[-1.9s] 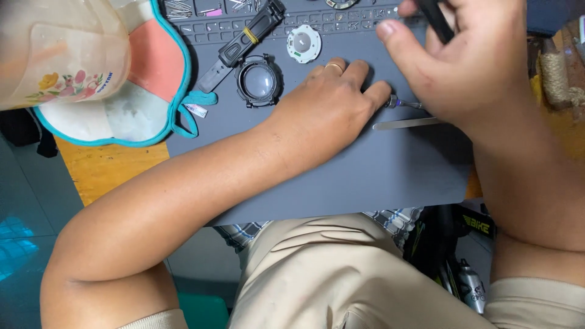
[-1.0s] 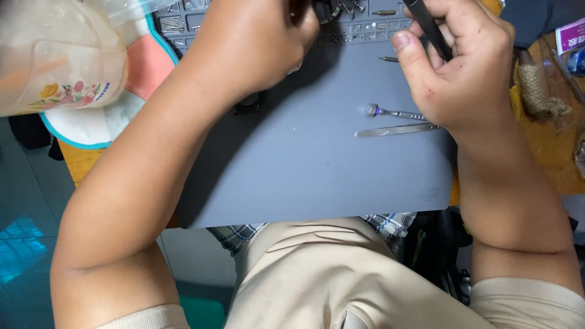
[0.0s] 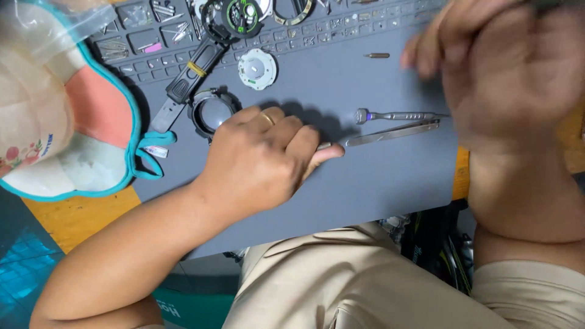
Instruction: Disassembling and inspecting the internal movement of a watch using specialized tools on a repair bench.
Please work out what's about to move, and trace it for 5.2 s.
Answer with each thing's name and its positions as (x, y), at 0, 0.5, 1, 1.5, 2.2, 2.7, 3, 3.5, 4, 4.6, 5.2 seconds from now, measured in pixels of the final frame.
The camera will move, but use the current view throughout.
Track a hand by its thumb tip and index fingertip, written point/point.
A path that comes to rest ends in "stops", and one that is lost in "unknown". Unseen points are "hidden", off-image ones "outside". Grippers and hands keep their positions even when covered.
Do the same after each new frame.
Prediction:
dark grey precision screwdriver: (412, 59) (410, 57) outside (381, 7) (341, 135) (423, 64) (419, 61) (427, 83) (417, 91) (405, 92) (402, 96)
round white watch movement: (258, 69) (258, 69) (258, 69) (265, 72) (303, 107) (304, 114) (304, 114) (304, 114) (299, 95) (296, 93) (292, 95)
small metal screwdriver bit: (324, 145) hidden hidden hidden hidden (311, 107) (308, 102) (339, 90) (323, 90) (317, 89) (316, 89)
left hand: (343, 152)/(295, 152) (346, 158)/(310, 124) (327, 151)/(296, 147) (261, 79)/(255, 76) (297, 112)/(294, 114) (294, 108)/(308, 88) (290, 105)/(301, 86) (317, 148)/(301, 138) (287, 121)/(304, 102) (287, 126)/(302, 100) (289, 122)/(298, 101)
right hand: (483, 53)/(438, 41) (393, 53)/(374, 45) outside (376, 14)/(372, 2) (367, 114)/(333, 107) (430, 63)/(401, 55) (430, 46)/(395, 57) (385, 89)/(390, 66) (356, 90)/(366, 77) (342, 103)/(356, 77) (342, 97)/(357, 78)

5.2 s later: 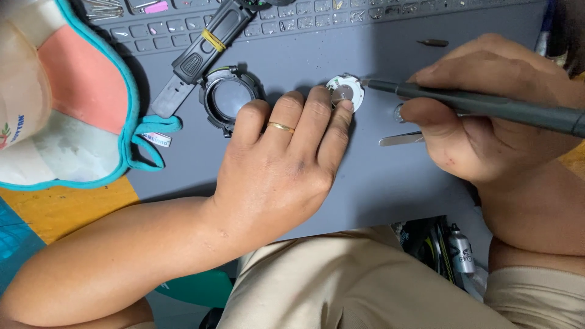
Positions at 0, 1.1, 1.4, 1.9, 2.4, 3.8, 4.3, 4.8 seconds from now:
dark grey precision screwdriver: (482, 104) (476, 107) (477, 117) (473, 99) (476, 101) (477, 72) (474, 81) (470, 83)
left hand: (328, 123)/(341, 97) (331, 122)/(341, 98) (330, 124)/(341, 97) (332, 121)/(341, 98) (343, 121)/(343, 99) (349, 125)/(346, 98) stops
right hand: (398, 96)/(420, 74) (392, 108)/(420, 78) (389, 132)/(415, 81) (415, 104)/(457, 41) (417, 102)/(467, 51) (433, 84)/(506, 8) (418, 90)/(482, 3) (417, 94)/(456, 34)

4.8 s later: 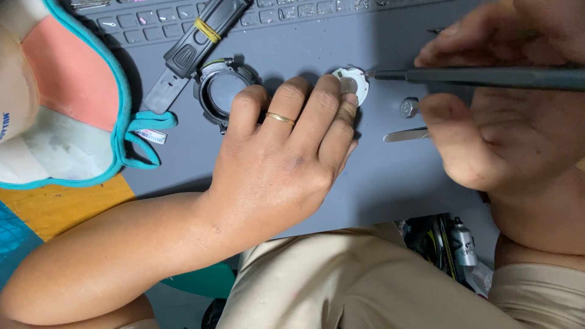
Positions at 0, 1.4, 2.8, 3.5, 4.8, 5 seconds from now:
round white watch movement: (350, 85) (350, 84) (354, 85) (362, 84) (346, 72) (344, 73)
left hand: (350, 122)/(346, 91) (352, 124)/(347, 88) (339, 109)/(344, 98) (345, 92)/(355, 77) (332, 93)/(360, 70) (335, 89)/(353, 74)
right hand: (425, 89)/(470, 22) (445, 74)/(456, 51) (436, 86)/(436, 53) (417, 83)/(431, 58) (423, 89)/(437, 65) (423, 90)/(436, 67)

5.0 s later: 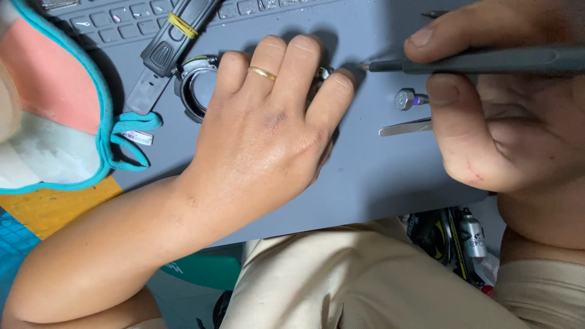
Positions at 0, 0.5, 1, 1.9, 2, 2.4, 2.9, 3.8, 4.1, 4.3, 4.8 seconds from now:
dark grey precision screwdriver: (482, 62) (477, 60) (469, 63) (461, 63) (459, 66) (459, 71) (441, 174) (376, 190) (367, 193) (359, 193) (378, 206)
small metal screwdriver bit: (364, 67) (361, 65) (360, 68) (355, 73) (353, 76) (355, 78) (322, 123) hidden hidden hidden hidden
left hand: (314, 90)/(334, 73) (277, 97)/(296, 113) (290, 98)/(308, 94) (307, 103)/(293, 99) (307, 97)/(293, 99) (283, 100)/(290, 117) (293, 98)/(285, 112) (265, 99)/(281, 115) (268, 100)/(282, 115) (270, 102)/(281, 117) (275, 105)/(284, 120)
right hand: (412, 88)/(427, 61) (417, 92)/(423, 66) (413, 89)/(416, 67) (417, 89)/(412, 69) (416, 91)/(409, 70) (415, 91)/(404, 71) (384, 169)/(434, 170) (347, 185)/(362, 191) (341, 188)/(357, 178) (351, 194)/(351, 199) (337, 213)/(352, 184)

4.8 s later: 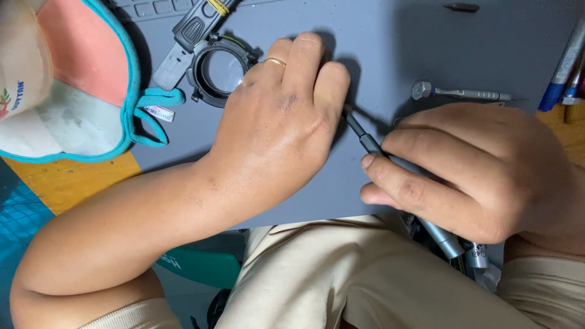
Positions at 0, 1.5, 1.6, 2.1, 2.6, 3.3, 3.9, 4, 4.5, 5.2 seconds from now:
dark grey precision screwdriver: (402, 181) (410, 171) (434, 183) (489, 194) (485, 196) (491, 202) (466, 190) (465, 192) (461, 190) (461, 185)
round white watch movement: hidden hidden (344, 104) (353, 60) (349, 73) (331, 78) (335, 65) stops
small metal screwdriver bit: hidden hidden (358, 97) (387, 75) (380, 83) (379, 79) (356, 82) stops
left hand: (308, 84)/(316, 98) (314, 103)/(320, 97) (348, 107)/(334, 91) (357, 87)/(357, 57) (359, 98)/(354, 69) (357, 94)/(349, 71) (340, 84)/(352, 21) (339, 82)/(352, 19) (339, 85)/(356, 24) (338, 82)/(351, 23)
right hand: (362, 187)/(378, 160) (390, 169)/(393, 150) (405, 171)/(409, 149) (447, 185)/(461, 147) (447, 189)/(457, 160) (452, 207)/(466, 172) (433, 196)/(447, 160) (434, 199)/(447, 164) (432, 196)/(443, 163) (432, 188)/(443, 163)

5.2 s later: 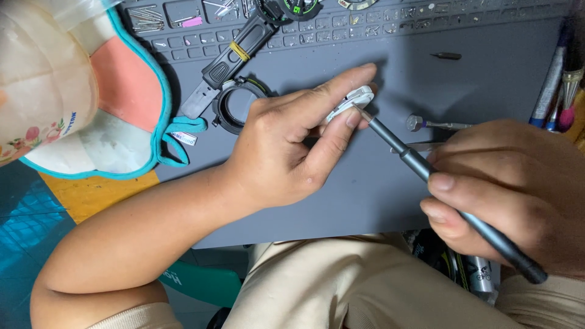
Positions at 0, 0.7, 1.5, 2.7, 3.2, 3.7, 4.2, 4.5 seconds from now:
dark grey precision screwdriver: (457, 203) (446, 151) (435, 125) (453, 108) (440, 116) stops
round white watch movement: (350, 103) (328, 83) (330, 77) (347, 88) (337, 80) stops
small metal screwdriver bit: (364, 113) (347, 88) (351, 88) (366, 58) (368, 75) stops
left hand: (353, 116)/(364, 71) (333, 92)/(336, 39) (329, 90)/(330, 39) (339, 100)/(358, 61) (338, 97)/(341, 38) stops
right hand: (433, 206)/(441, 184) (458, 184)/(447, 164) (440, 142)/(435, 92) (467, 132)/(471, 103) (457, 123)/(448, 101) stops

